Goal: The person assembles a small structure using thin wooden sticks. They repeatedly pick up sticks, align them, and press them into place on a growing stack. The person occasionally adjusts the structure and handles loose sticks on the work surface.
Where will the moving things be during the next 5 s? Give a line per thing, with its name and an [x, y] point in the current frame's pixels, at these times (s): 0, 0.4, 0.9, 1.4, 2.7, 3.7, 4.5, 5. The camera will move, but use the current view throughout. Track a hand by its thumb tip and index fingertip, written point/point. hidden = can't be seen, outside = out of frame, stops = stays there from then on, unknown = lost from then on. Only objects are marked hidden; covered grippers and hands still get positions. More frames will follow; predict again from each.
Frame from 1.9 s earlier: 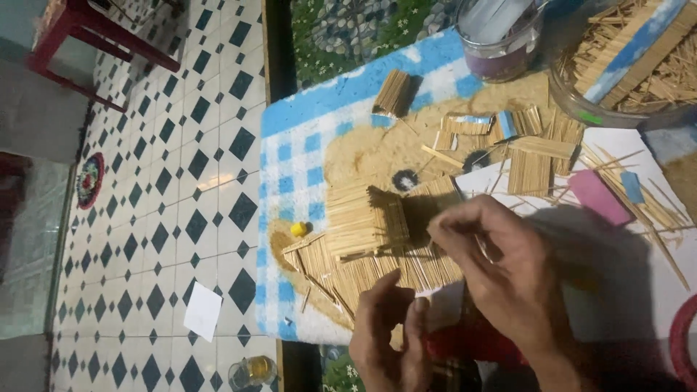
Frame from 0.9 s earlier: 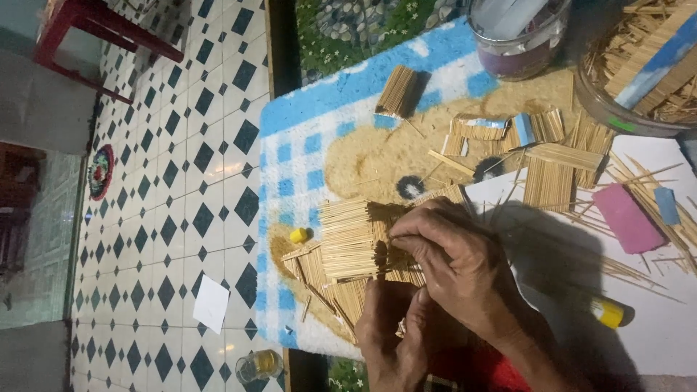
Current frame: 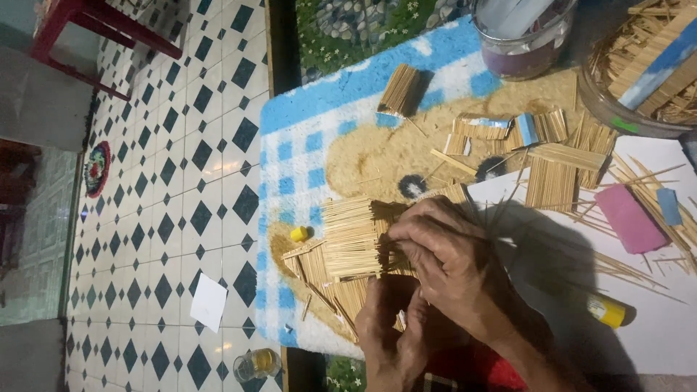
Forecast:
thin wooden stick: [388, 244] [421, 286] [424, 288] [424, 289] [406, 240] [393, 243] stops
left hand: [422, 299]/[409, 283] [425, 297]/[416, 290] [427, 294]/[416, 287] [425, 304]/[418, 287] stops
right hand: [401, 242]/[394, 241] [413, 239]/[400, 234] [431, 281]/[426, 266] [421, 297]/[414, 281] [424, 245]/[413, 235] [406, 244]/[401, 241] [412, 251]/[400, 242] [415, 256]/[399, 241]

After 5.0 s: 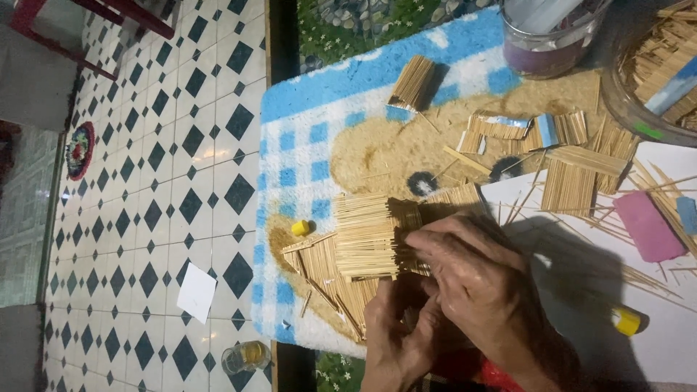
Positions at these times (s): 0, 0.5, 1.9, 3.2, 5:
thin wooden stick: [404, 245] [406, 244] [428, 246] [420, 239] hidden
left hand: [441, 302]/[433, 293] [440, 301]/[433, 292] [446, 301]/[437, 288] [447, 299]/[437, 283] [431, 369]/[392, 294]
right hand: [431, 256]/[415, 240] [430, 250]/[420, 242] [456, 256]/[445, 251] [446, 254]/[432, 236] [510, 229]/[502, 200]

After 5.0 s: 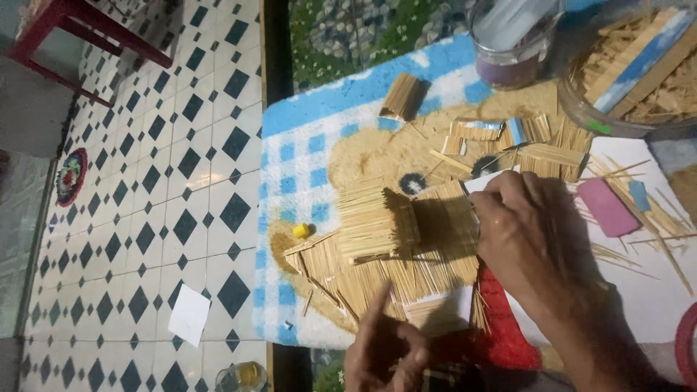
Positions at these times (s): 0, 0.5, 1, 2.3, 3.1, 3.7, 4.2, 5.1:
thin wooden stick: hidden hidden [440, 210] [407, 208] [403, 216] hidden hidden hidden
right hand: [493, 224]/[484, 199] [472, 206]/[462, 206] [434, 228]/[436, 215] [418, 218]/[410, 212] [413, 226]/[408, 218] [482, 216]/[473, 199] [532, 221]/[528, 204] [513, 214]/[514, 203]

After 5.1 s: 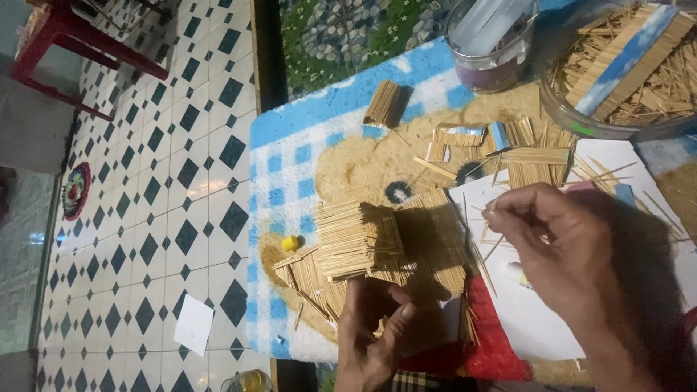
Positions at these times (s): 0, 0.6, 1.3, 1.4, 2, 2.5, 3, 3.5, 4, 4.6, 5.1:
thin wooden stick: [485, 219] [438, 234] [391, 243] [389, 243] [385, 243] [384, 245] [381, 245] [382, 245] [383, 246] hidden hidden
left hand: [416, 307]/[400, 303] [416, 302]/[403, 296] [405, 302]/[401, 298] [403, 302]/[401, 297] [405, 300]/[402, 298] [403, 301]/[401, 296] [407, 300]/[401, 297] [405, 301]/[401, 298] [406, 302]/[400, 297] [410, 305]/[401, 299] [416, 303]/[407, 294]
right hand: [496, 225]/[496, 214] [447, 238]/[444, 230] [400, 242]/[398, 235] [400, 242]/[399, 237] [394, 245]/[393, 238] [398, 252]/[392, 244] [395, 249]/[389, 244] [399, 255]/[392, 243] [395, 253]/[393, 246] [529, 244]/[503, 232] [533, 237]/[515, 235]

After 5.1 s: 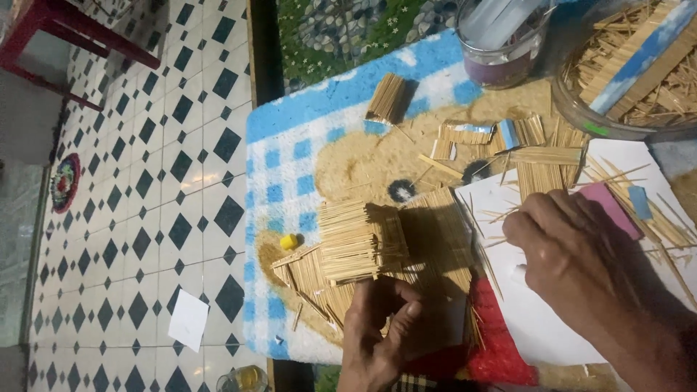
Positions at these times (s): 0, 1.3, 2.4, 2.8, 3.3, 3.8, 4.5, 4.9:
thin wooden stick: hidden [394, 221] [390, 228] [386, 231] [383, 237] [382, 238] [380, 239] hidden
right hand: [541, 239]/[522, 237] [403, 235]/[403, 228] [401, 241]/[394, 229] [400, 244]/[391, 233] [400, 247]/[390, 239] [397, 243]/[389, 238] [392, 247]/[386, 241] [407, 245]/[398, 234]

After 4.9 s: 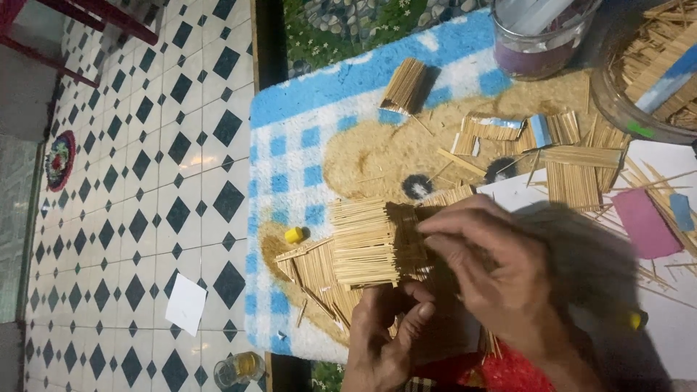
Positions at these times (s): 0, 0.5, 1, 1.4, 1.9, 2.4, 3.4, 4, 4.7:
thin wooden stick: hidden hidden hidden hidden hidden hidden [472, 333] [472, 349] [425, 212]
left hand: [431, 308]/[422, 299] [437, 316]/[426, 311] [428, 373]/[383, 289] outside/[362, 320] outside/[346, 344] outside/[338, 347] outside/[382, 338] [474, 372]/[462, 365] [433, 313]/[374, 263]
right hand: [433, 244]/[425, 232] [486, 272]/[476, 255] [489, 288]/[460, 273] [488, 286]/[446, 271] [533, 277]/[513, 256] [467, 286]/[490, 252] [483, 321]/[472, 321] [490, 356]/[479, 349] [432, 220]/[428, 214]

